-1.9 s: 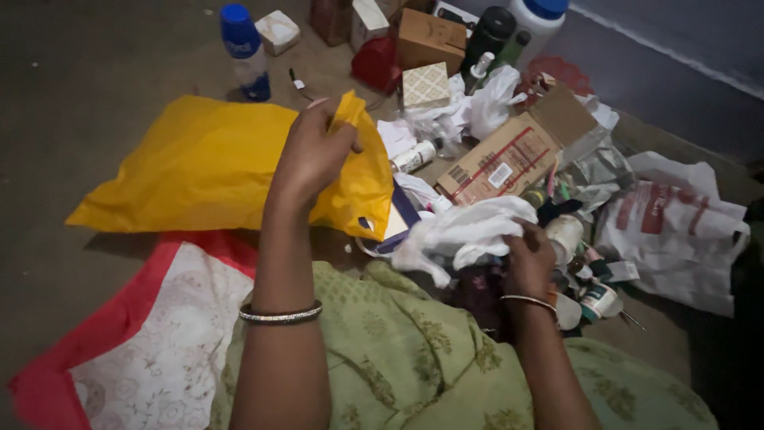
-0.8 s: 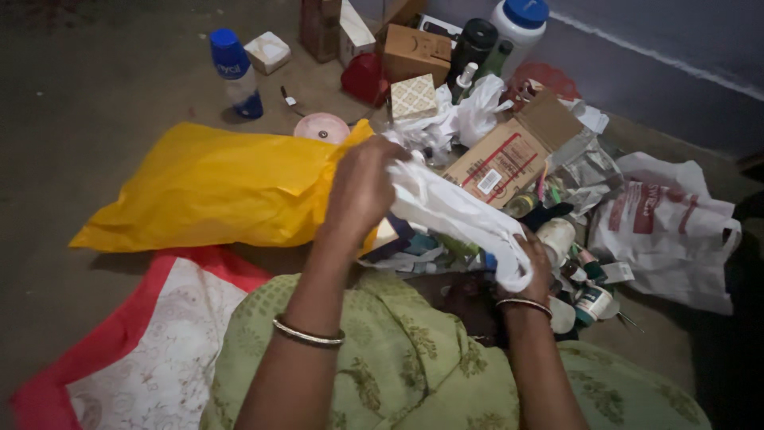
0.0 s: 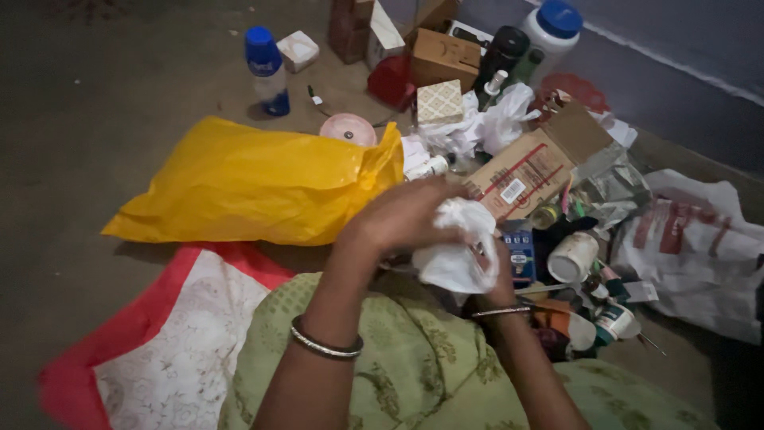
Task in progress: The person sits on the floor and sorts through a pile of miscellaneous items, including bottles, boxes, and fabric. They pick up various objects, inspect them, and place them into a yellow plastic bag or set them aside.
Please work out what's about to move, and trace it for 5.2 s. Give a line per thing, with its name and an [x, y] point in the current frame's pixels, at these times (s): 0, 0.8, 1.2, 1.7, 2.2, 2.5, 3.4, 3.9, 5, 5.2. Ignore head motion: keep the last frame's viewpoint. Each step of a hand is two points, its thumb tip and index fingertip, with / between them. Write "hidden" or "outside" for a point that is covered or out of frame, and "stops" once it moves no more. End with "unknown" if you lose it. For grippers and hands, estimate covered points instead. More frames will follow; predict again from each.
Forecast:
yellow plastic bag: [263, 185] [222, 187] [228, 191] [253, 198] [274, 197] [303, 186] [301, 178] stops
white-labelled bottle with black cap: [431, 168] [431, 168] [431, 168] [431, 168] [431, 168] [431, 168] [431, 168] [437, 165] [496, 112] [515, 135]
left hand: [459, 241]/[464, 200] [357, 173]/[378, 151] [365, 170]/[353, 138] [358, 163]/[369, 130] [373, 169]/[387, 160] [424, 185]/[418, 170] [410, 204]/[402, 207] [418, 184]/[425, 160] [496, 146]/[502, 129] [497, 153]/[511, 151]
right hand: [463, 242]/[462, 220] [365, 181]/[356, 161] [324, 190]/[332, 162] [451, 247]/[442, 242] [544, 262]/[539, 255] [559, 253]/[556, 246] [550, 236]/[558, 227] [528, 233]/[526, 222] [551, 234]/[550, 227] [544, 246]/[543, 237]

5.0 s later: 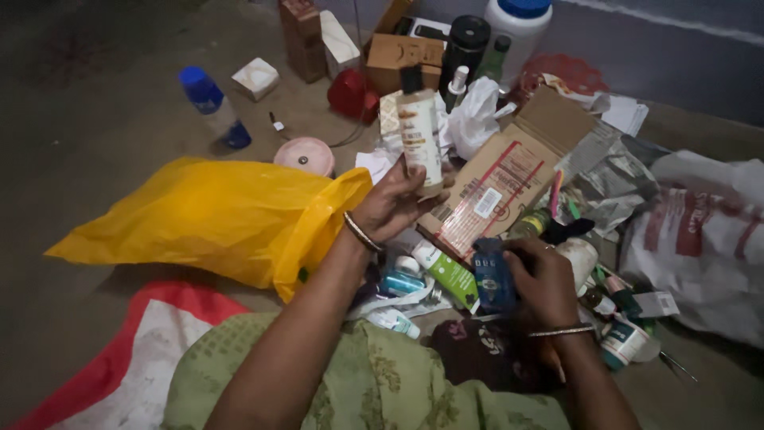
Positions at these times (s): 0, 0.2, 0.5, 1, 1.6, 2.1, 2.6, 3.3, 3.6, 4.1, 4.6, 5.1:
white-labelled bottle with black cap: [419, 134] [437, 157] [417, 207] [403, 195] [410, 196] [430, 209] [443, 212] [460, 216] [469, 209] [455, 219] [441, 229] [410, 217]
dark maroon cloth: [487, 354] [487, 354] [487, 354] [461, 354] [486, 337] [412, 276] [480, 269] [443, 281] [439, 284] [461, 283] [445, 295] [433, 276]
left hand: [420, 172]/[432, 149] [415, 181]/[438, 174] [409, 237]/[404, 209] [412, 227]/[404, 201] [392, 208]/[409, 195] [442, 286]/[435, 232] [472, 281]/[477, 258] [446, 269]/[449, 243] [459, 257]/[465, 242] [449, 272]/[476, 280] [437, 262]/[442, 233] [421, 244]/[421, 219]
right hand: [507, 255]/[508, 246] [500, 269]/[500, 259] [484, 296]/[486, 283] [450, 373]/[443, 328] [507, 307]/[500, 292] [404, 308]/[414, 256] [506, 265]/[533, 226] [458, 272]/[478, 235] [449, 290]/[488, 240] [510, 267]/[504, 237] [442, 307]/[464, 259] [435, 300]/[458, 261]

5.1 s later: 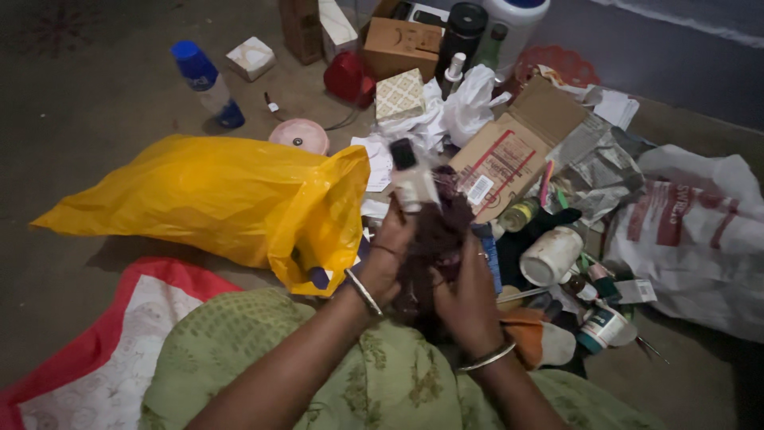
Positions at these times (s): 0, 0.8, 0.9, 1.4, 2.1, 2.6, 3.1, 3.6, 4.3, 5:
white-labelled bottle with black cap: [414, 185] [404, 179] [407, 176] [458, 239] [445, 204] [411, 227] [414, 193] [417, 203] [230, 95] [218, 116]
dark maroon cloth: [434, 245] [429, 267] [443, 261] [516, 240] [460, 267] [467, 318] [459, 313] stops
left hand: [425, 211]/[425, 188] [421, 200]/[387, 176] [418, 210]/[393, 175] [471, 261]/[469, 244] [451, 213]/[415, 200] [397, 180]/[393, 188] [352, 163]/[372, 174] [381, 182]/[397, 189] [190, 130]/[206, 122] [132, 169]/[162, 156]
right hand: [435, 269]/[460, 231] [438, 277]/[454, 228] [461, 262]/[473, 225] [524, 240]/[553, 204] [467, 248]/[461, 230] [469, 327]/[482, 313] [442, 290]/[456, 243] [401, 219]/[419, 173] [232, 67]/[249, 39] [211, 95]/[216, 81]

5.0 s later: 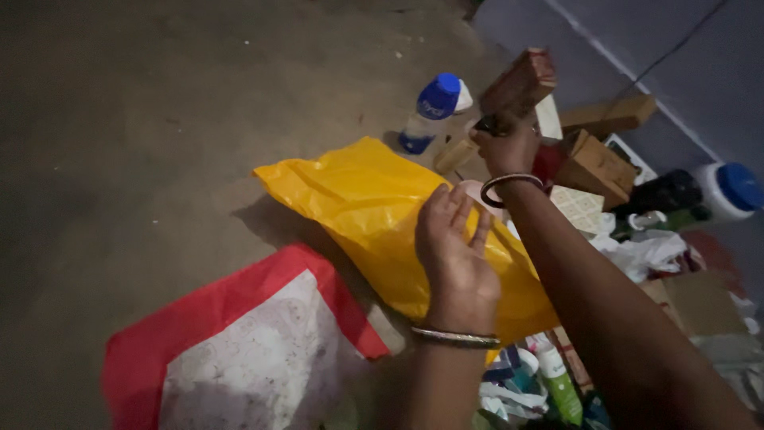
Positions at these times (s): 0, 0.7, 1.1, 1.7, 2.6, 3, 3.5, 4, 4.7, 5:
white-labelled bottle with black cap: [460, 149] [446, 138] stops
green and white tube: [557, 382] [557, 382] [557, 382] [557, 382] [557, 382] [557, 382] [557, 382] [552, 369] [568, 370] [593, 364]
thin black cable with white tag: [463, 154] [463, 154] [463, 154] [507, 132] [483, 108] stops
left hand: [438, 194]/[446, 184] [469, 191]/[475, 175] [534, 201]/[539, 188] [548, 205]/[558, 203] [597, 232]/[602, 230] [684, 323]/[680, 304] [576, 394]/[576, 373] [574, 360]/[578, 343] [597, 381]/[615, 359] [627, 361]/[638, 337]
right hand: [472, 132]/[482, 122] [456, 147]/[471, 128] [522, 186]/[529, 185] [576, 100]/[576, 100] [578, 221]/[574, 200] [626, 387]/[620, 363] outside/[631, 422] [600, 428]/[601, 404] [603, 423]/[631, 392] [630, 422]/[649, 398]

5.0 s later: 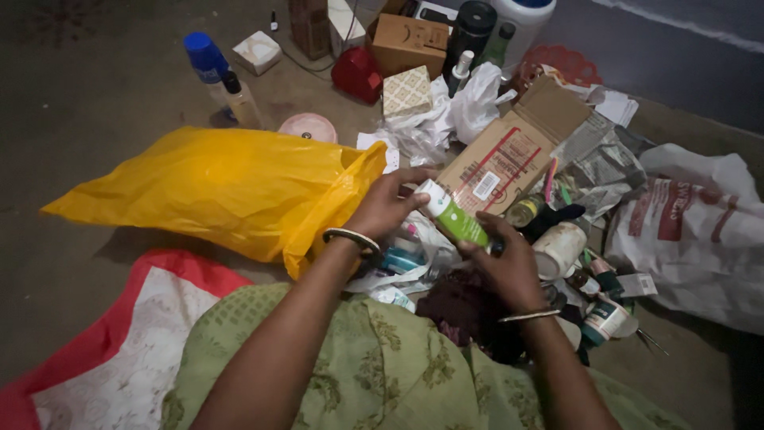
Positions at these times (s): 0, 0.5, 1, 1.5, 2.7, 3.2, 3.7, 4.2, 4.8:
green and white tube: [455, 216] [466, 222] [469, 221] [475, 226] [466, 210] [456, 202] [453, 211] [455, 208] [439, 205]
left hand: [429, 199]/[434, 175] [433, 196]/[441, 176] [438, 200]/[445, 176] [450, 208]/[448, 169] [447, 194]/[442, 169] [430, 174]/[422, 177] [428, 179]/[413, 198] [445, 199]/[426, 186] [426, 179]/[408, 178]
right hand: [464, 245]/[480, 217] [484, 240]/[490, 225] [487, 238]/[495, 222] [490, 244]/[492, 233] [500, 225]/[485, 226] [519, 219]/[494, 224] [482, 238]/[475, 239] [479, 238]/[472, 244] [462, 305]/[461, 268]

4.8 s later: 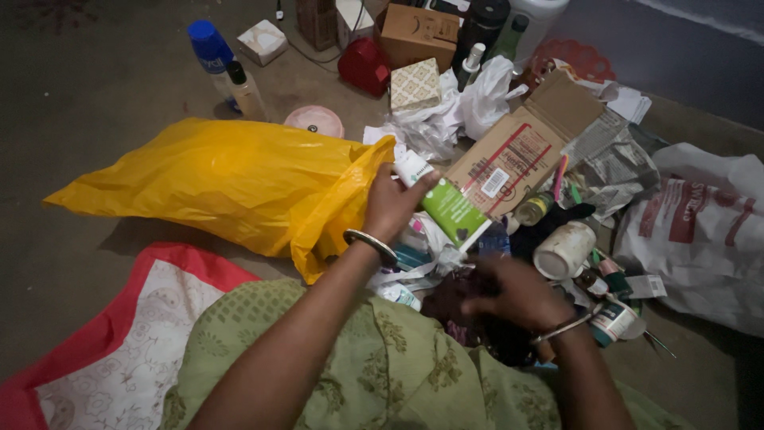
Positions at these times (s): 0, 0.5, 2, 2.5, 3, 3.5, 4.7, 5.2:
dark maroon cloth: [468, 308] [507, 263] [467, 313] [457, 300] stops
green and white tube: [445, 203] [463, 206] [406, 175] [330, 154] [196, 64] [190, 83] [223, 86] [223, 86]
left hand: [434, 176]/[415, 175] [461, 209]/[453, 188] [398, 145]/[397, 125] [376, 119]/[356, 94] [221, 111]/[209, 105] [174, 111]/[184, 103] [348, 111]/[348, 101] [205, 95]/[219, 79]
right hand: [467, 305]/[466, 267] [562, 238]/[558, 213] [467, 309]/[473, 285] [463, 193]/[452, 189] [350, 66]/[349, 70] [277, 73]/[280, 67] [444, 159]/[443, 152] [387, 122]/[388, 118]

